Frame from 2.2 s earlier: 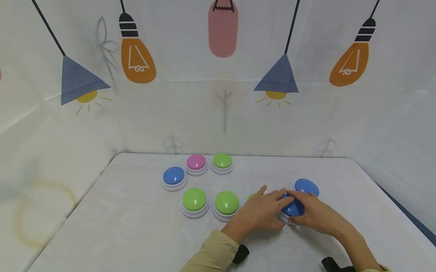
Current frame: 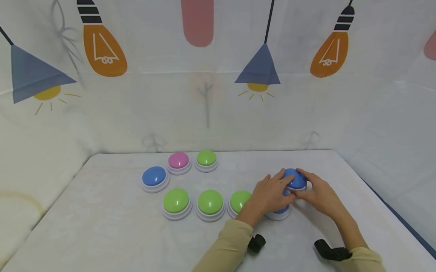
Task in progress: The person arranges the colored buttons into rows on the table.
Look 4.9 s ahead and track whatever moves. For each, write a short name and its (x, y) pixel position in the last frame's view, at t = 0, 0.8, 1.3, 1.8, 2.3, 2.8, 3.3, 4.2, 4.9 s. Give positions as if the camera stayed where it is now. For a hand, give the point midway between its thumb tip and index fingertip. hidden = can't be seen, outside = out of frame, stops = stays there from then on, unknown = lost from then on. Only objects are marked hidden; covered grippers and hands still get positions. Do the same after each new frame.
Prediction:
blue button with white base: (294, 181) (285, 174) (264, 182) (228, 204) (191, 227) (174, 238) (169, 240) stops
left hand: (298, 187) (284, 181) (262, 190) (226, 219) (189, 243) (171, 253) (164, 256) (162, 254) (160, 202)
right hand: (297, 183) (290, 175) (268, 184) (230, 209) (193, 230) (174, 241) (168, 243) (171, 237) (170, 197)

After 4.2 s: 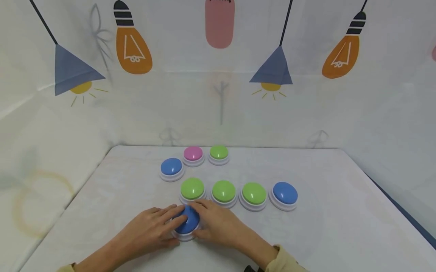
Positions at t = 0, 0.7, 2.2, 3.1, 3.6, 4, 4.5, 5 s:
blue button with white base: (172, 168) (172, 168) (171, 169) (170, 168) (170, 164) (169, 161) (174, 162) (180, 162)
left hand: (183, 234) (181, 189) (167, 172) (167, 170) (165, 167) (164, 165) (168, 169) (175, 171)
right hand: (190, 220) (189, 185) (175, 166) (175, 166) (172, 164) (172, 160) (176, 161) (183, 161)

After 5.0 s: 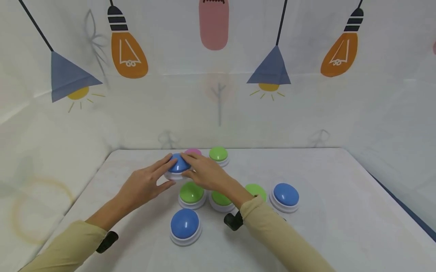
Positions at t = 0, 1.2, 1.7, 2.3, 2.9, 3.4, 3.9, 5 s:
blue button with white base: (178, 165) (216, 191) (223, 206) (225, 223) (223, 228) stops
left hand: (172, 175) (216, 202) (221, 218) (222, 234) (223, 240) (223, 241) (221, 242) (206, 201)
right hand: (181, 165) (219, 192) (227, 209) (229, 224) (227, 230) (226, 233) (226, 234) (221, 194)

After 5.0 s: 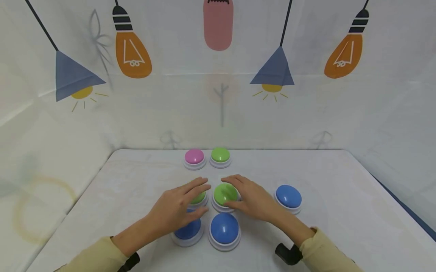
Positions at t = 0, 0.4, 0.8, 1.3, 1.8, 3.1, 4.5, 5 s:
left hand: (208, 201) (201, 183) (196, 170) (191, 161) (186, 164) (188, 165) (187, 160) (189, 159)
right hand: (223, 195) (216, 180) (210, 165) (198, 156) (197, 155) stops

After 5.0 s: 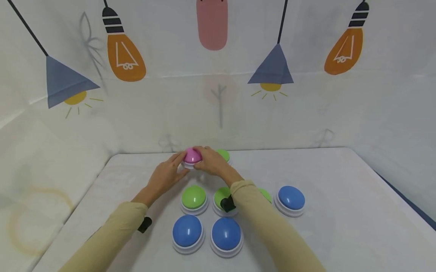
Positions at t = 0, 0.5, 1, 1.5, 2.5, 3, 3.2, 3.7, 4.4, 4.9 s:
pink button with white base: (192, 158) (194, 156) (197, 155) (203, 155) (223, 166) (235, 173) (240, 177) (253, 192) (266, 215) (272, 230)
left hand: (187, 162) (189, 163) (191, 162) (197, 163) (217, 176) (230, 184) (234, 188) (249, 204) (267, 231) (273, 246)
right hand: (193, 158) (195, 157) (198, 155) (204, 156) (224, 169) (237, 176) (242, 180) (257, 193) (270, 218) (275, 233)

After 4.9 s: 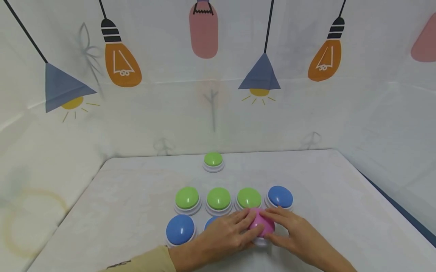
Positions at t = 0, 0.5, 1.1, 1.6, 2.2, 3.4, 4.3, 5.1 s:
pink button with white base: (260, 225) (259, 232) (258, 233) stops
left hand: (261, 239) (259, 242) (255, 242) (254, 237) (241, 206) (213, 160) (209, 163) (210, 163)
right hand: (263, 227) (261, 234) (260, 237) (260, 233) (256, 210) (225, 157) (219, 158) (214, 162)

